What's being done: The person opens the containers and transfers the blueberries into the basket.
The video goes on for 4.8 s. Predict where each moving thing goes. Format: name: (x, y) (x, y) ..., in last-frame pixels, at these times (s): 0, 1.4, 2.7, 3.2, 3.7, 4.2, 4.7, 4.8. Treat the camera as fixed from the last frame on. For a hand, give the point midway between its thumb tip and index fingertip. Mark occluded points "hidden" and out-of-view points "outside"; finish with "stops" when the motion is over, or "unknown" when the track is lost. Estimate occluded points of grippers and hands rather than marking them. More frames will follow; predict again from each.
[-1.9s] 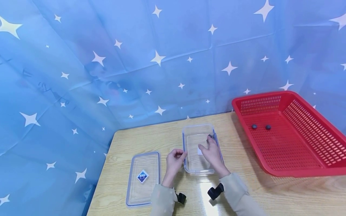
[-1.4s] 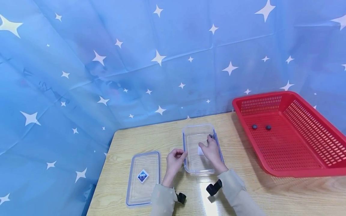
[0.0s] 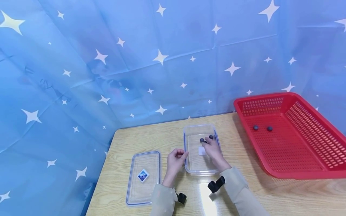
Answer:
dark blueberry: hidden hidden (203, 132) (216, 125) (241, 122) (267, 120) (284, 116) (287, 114)
right hand: (209, 140) (206, 142) (207, 132) (220, 123) (243, 117) (267, 117) (283, 113) (287, 111)

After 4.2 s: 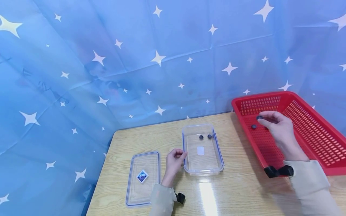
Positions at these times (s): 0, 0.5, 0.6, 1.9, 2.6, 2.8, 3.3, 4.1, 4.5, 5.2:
dark blueberry: (259, 118) (275, 114) (277, 112) (266, 161) stops
right hand: (264, 116) (280, 112) (283, 110) (287, 109) (271, 105) (262, 107) (238, 115) (210, 125) (204, 128) (204, 132)

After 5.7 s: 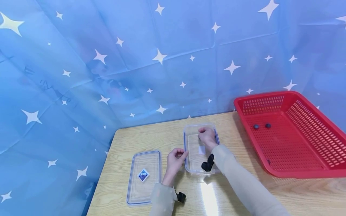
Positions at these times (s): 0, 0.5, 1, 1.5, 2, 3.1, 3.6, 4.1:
dark blueberry: hidden hidden hidden hidden (195, 133) (215, 124) (243, 124) (269, 121)
right hand: (204, 134) (202, 135) (200, 136) (201, 136) (198, 132) (221, 121) (250, 120) (276, 119)

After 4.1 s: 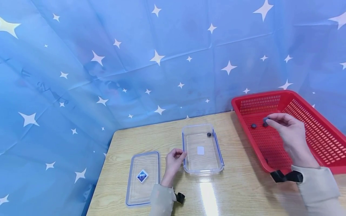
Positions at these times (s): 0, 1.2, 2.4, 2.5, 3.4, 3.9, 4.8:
dark blueberry: (265, 120) (281, 110) (259, 128) stops
right hand: (272, 118) (289, 108) (281, 107) (278, 107) (241, 120) (223, 126) (208, 132)

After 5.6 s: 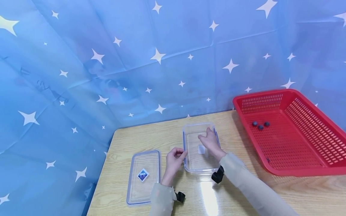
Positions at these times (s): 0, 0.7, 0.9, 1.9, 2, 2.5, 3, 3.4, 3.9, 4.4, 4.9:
dark blueberry: hidden (202, 134) (201, 134) (196, 135) (196, 135) (196, 135) (195, 135) (194, 135) (193, 135) (194, 127) (207, 120)
right hand: (209, 131) (209, 132) (209, 132) (202, 129) (201, 129) (198, 132) (197, 135) (198, 136) (198, 136) (198, 127) (212, 118)

